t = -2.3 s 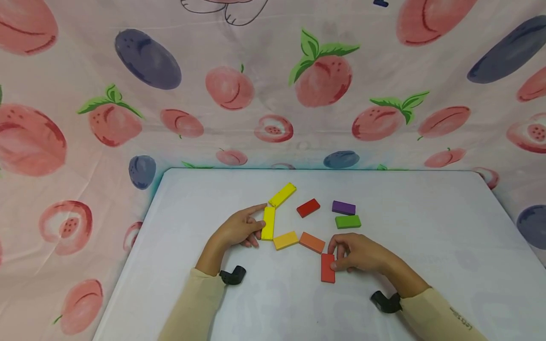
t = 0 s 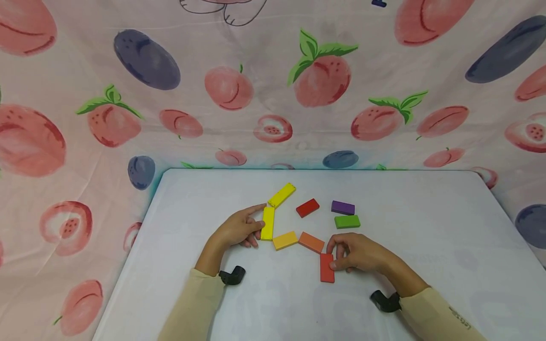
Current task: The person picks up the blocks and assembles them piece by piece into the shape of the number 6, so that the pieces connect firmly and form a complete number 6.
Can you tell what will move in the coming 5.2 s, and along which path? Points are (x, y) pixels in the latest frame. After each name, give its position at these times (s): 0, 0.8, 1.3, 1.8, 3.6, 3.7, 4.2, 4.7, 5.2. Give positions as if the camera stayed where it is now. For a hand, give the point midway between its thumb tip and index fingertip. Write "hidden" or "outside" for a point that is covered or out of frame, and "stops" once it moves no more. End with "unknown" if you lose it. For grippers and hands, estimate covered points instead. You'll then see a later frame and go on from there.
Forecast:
right hand: (328, 260) (329, 260) (328, 260) (331, 256) (351, 225) (351, 225) (351, 227) stops

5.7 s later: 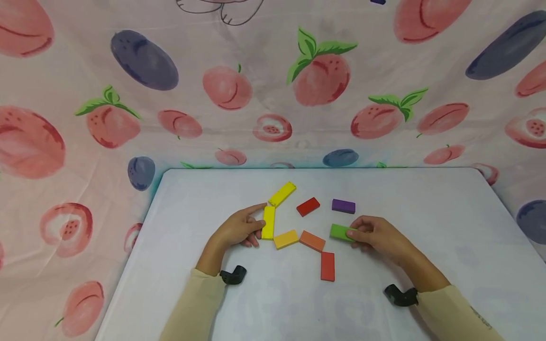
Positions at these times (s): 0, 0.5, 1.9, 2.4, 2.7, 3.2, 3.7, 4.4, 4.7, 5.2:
green rectangular block: (342, 233) (335, 240) (316, 260) (307, 265) (298, 270) (291, 279) stops
right hand: (348, 232) (340, 238) (321, 258) (312, 263) (304, 268) (294, 277) (291, 279) (292, 279) (295, 280) (297, 294)

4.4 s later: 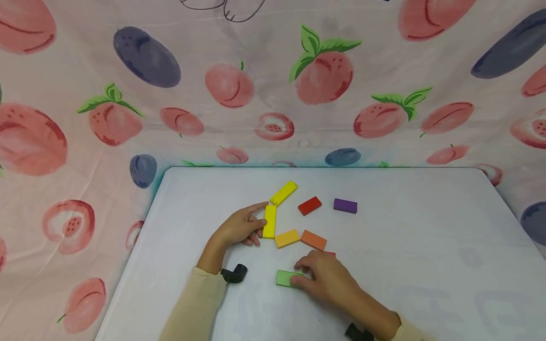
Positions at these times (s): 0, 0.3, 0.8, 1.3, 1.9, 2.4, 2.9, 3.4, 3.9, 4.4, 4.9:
green rectangular block: (289, 278) (289, 278) (290, 279) (297, 282) (299, 282) (299, 281) (301, 281) (305, 282) stops
right hand: (294, 278) (296, 280) (298, 293) (306, 290) (308, 290) (308, 295) (313, 298) (317, 298) stops

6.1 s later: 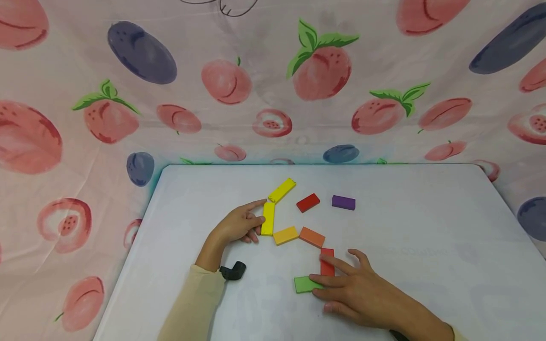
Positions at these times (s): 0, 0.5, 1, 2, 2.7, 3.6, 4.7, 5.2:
right hand: (318, 302) (319, 302) (319, 301) (331, 245) (338, 217) (347, 198) (348, 207) (348, 211)

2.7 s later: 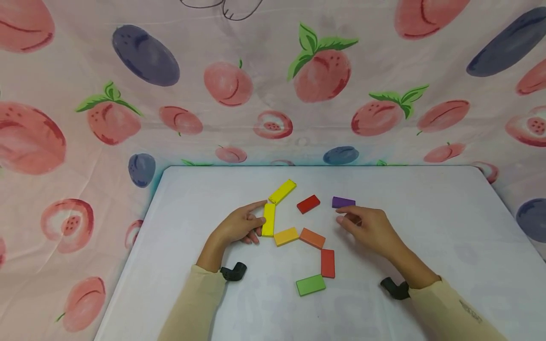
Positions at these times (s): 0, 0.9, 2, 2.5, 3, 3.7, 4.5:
purple rectangular block: (344, 203) (343, 203) (343, 205) (343, 209) (336, 224) (305, 245) (281, 259)
right hand: (338, 218) (347, 199) (348, 208) (348, 212) (340, 225) (308, 245) (285, 259)

